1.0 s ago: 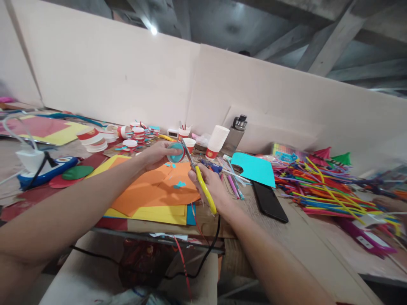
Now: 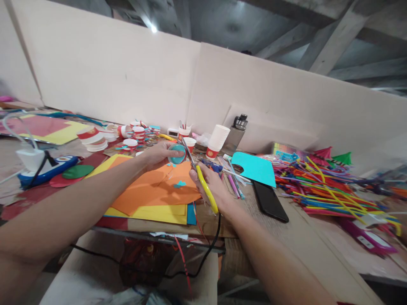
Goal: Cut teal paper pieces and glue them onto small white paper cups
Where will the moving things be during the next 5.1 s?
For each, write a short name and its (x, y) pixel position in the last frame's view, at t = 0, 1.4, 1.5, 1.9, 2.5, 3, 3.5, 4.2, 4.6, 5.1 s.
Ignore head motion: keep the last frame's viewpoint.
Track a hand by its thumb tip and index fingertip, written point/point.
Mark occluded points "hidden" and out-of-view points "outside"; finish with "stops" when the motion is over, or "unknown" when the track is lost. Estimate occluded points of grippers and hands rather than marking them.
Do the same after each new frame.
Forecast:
yellow-handled scissors: (198, 170) (199, 170) (199, 170) (199, 170) (212, 165) (212, 165) (211, 166) (207, 164) (204, 167) (203, 168)
small paper cup with teal paper top: (177, 153) (177, 153) (177, 153) (177, 152) (179, 151) (187, 164) (188, 163) (185, 156) (183, 151) (182, 150)
left hand: (184, 155)/(185, 155) (185, 154)/(185, 154) (184, 153)/(185, 154) (184, 152)/(185, 151) (185, 147)/(184, 148) (192, 159)/(188, 158) (195, 158)/(190, 156) (191, 155)/(189, 148) (189, 152)/(187, 147) (189, 151)/(188, 148)
right hand: (188, 172)/(196, 179) (188, 173)/(196, 179) (188, 173)/(196, 180) (187, 172)/(195, 179) (198, 161)/(201, 161) (196, 162)/(202, 159) (196, 162)/(202, 159) (195, 164)/(198, 158) (195, 169)/(195, 161) (194, 170)/(194, 168)

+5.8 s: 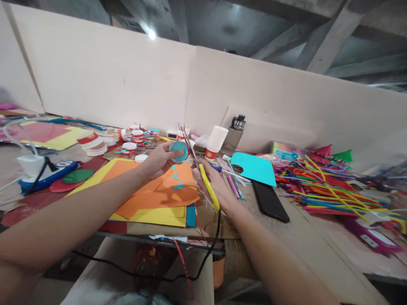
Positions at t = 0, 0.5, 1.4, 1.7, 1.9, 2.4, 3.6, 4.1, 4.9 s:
left hand: (186, 151)/(184, 148) (186, 153)/(184, 149) (187, 152)/(184, 150) (186, 152)/(183, 149) (185, 152)/(183, 149) (185, 154)/(185, 151) (186, 155)/(185, 154) (185, 156)/(184, 155) (184, 160)/(184, 156)
right hand: (192, 169)/(190, 168) (191, 170)/(190, 169) (192, 169)/(190, 169) (189, 172)/(192, 173) (189, 172)/(196, 177) unknown

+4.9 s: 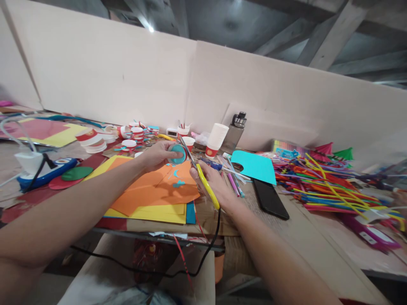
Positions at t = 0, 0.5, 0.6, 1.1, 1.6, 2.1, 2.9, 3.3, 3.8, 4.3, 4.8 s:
left hand: (184, 157)/(184, 153) (182, 157)/(182, 154) (182, 157)/(182, 154) (184, 150)/(184, 150) (184, 152)/(184, 151) (183, 150)/(183, 150) (183, 149)/(184, 148) (182, 148)/(183, 146) (185, 153)/(186, 151) stops

